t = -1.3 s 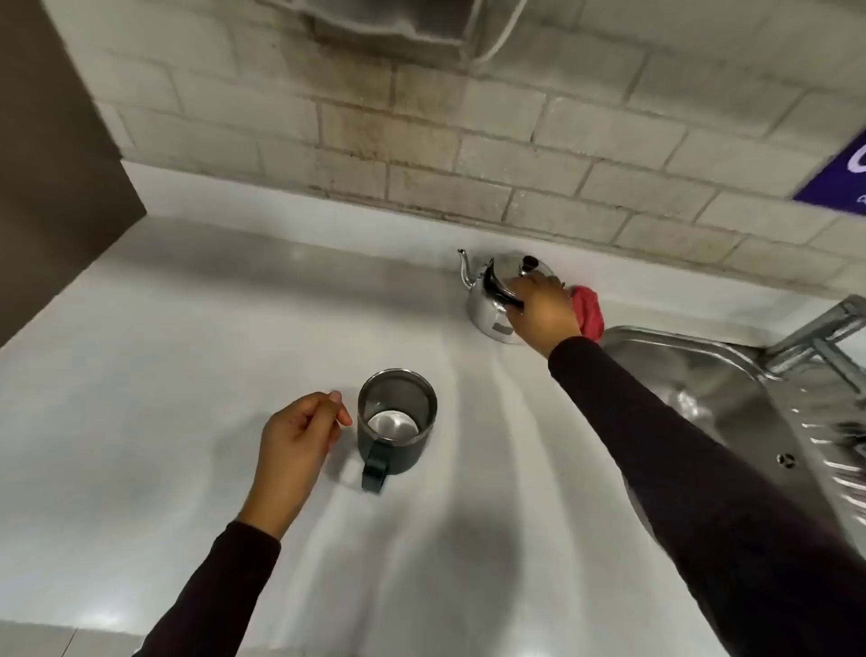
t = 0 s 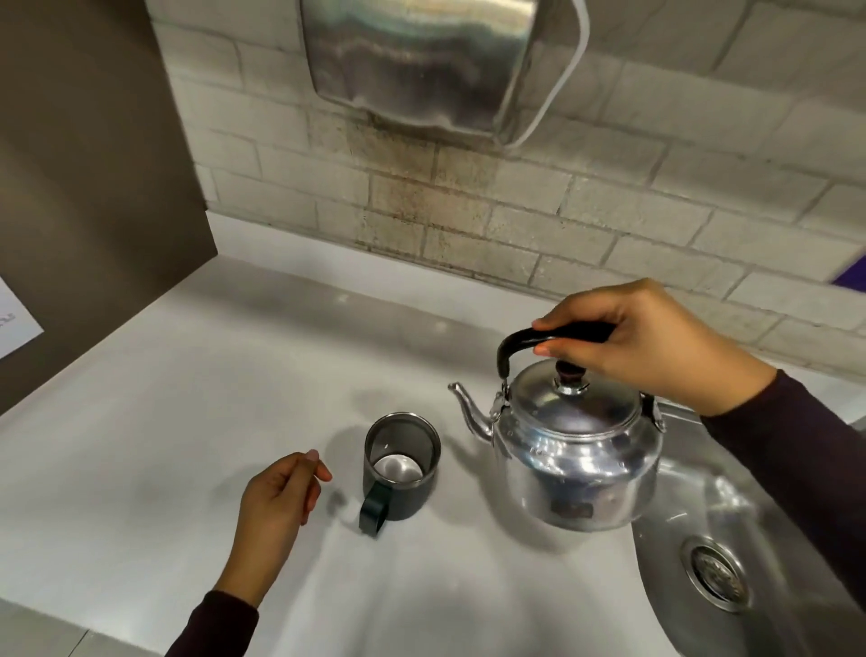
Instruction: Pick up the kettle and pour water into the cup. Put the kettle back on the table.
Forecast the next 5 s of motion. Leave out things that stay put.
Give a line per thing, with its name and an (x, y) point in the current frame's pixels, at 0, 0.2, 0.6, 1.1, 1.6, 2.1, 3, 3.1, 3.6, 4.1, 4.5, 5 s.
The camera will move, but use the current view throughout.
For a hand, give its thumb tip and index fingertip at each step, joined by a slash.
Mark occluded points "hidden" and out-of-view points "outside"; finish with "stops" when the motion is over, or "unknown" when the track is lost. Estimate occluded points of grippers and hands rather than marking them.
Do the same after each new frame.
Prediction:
silver metal kettle: (575, 447) (576, 474) (580, 483) (582, 487) (589, 483) (587, 482) (592, 500) (596, 510) (583, 449) (533, 358) (522, 357) (518, 358)
left hand: (310, 451)/(326, 488) (318, 454)/(335, 491) (327, 458)/(343, 494) (331, 456)/(347, 492) (331, 452)/(347, 490) (331, 449)/(347, 486) (338, 429)/(353, 466) (342, 424)/(357, 462) (397, 403)/(408, 442) (400, 390)/(413, 425) (397, 383)/(412, 418) (409, 386)/(424, 423)
right hand: (538, 351)/(527, 329) (509, 387)/(495, 368) (484, 403)/(480, 389) (481, 405)/(477, 391) (476, 403)/(471, 387) (468, 400)/(464, 385) (526, 409)/(517, 388) (557, 424)/(551, 397) (612, 355)/(642, 374) (563, 291)/(581, 308) (544, 296)/(556, 318) (517, 370)/(520, 366)

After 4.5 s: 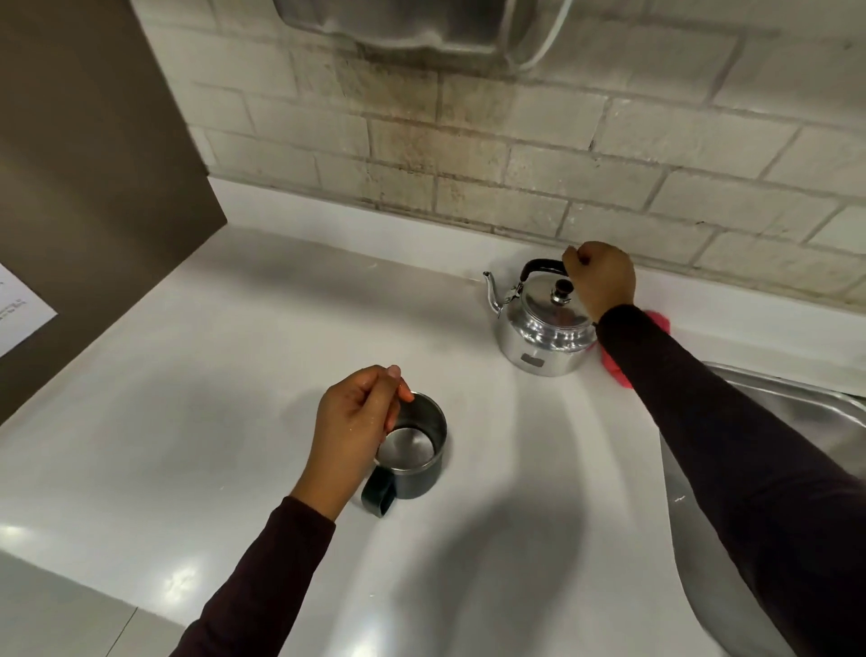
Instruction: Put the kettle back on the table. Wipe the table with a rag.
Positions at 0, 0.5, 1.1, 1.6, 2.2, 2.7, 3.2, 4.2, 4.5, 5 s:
dark green steel mug: (411, 446) (411, 446) (411, 446) (411, 446) (401, 443) (349, 416) (311, 422) (371, 438) (382, 448) (382, 444)
red rag: (633, 348) (633, 348) (651, 354) (521, 483) (493, 498) (413, 490) (418, 439) (439, 523) (450, 547) (492, 526)
left hand: (390, 365)/(406, 404) (404, 368)/(419, 410) (469, 443)/(483, 490) (339, 469)/(355, 507) (384, 468)/(364, 505) (329, 444)/(305, 492) (285, 451)/(262, 504) (351, 464)/(333, 507) (364, 474)/(346, 512) (319, 441)/(328, 455)
right hand: (571, 252)/(584, 278) (540, 338)/(543, 333) (609, 364)/(613, 354) (502, 521)/(500, 507) (477, 487)/(469, 446) (415, 455)/(406, 428) (443, 404)/(434, 390) (440, 520)/(428, 472) (451, 544)/(444, 501) (490, 516)/(496, 478)

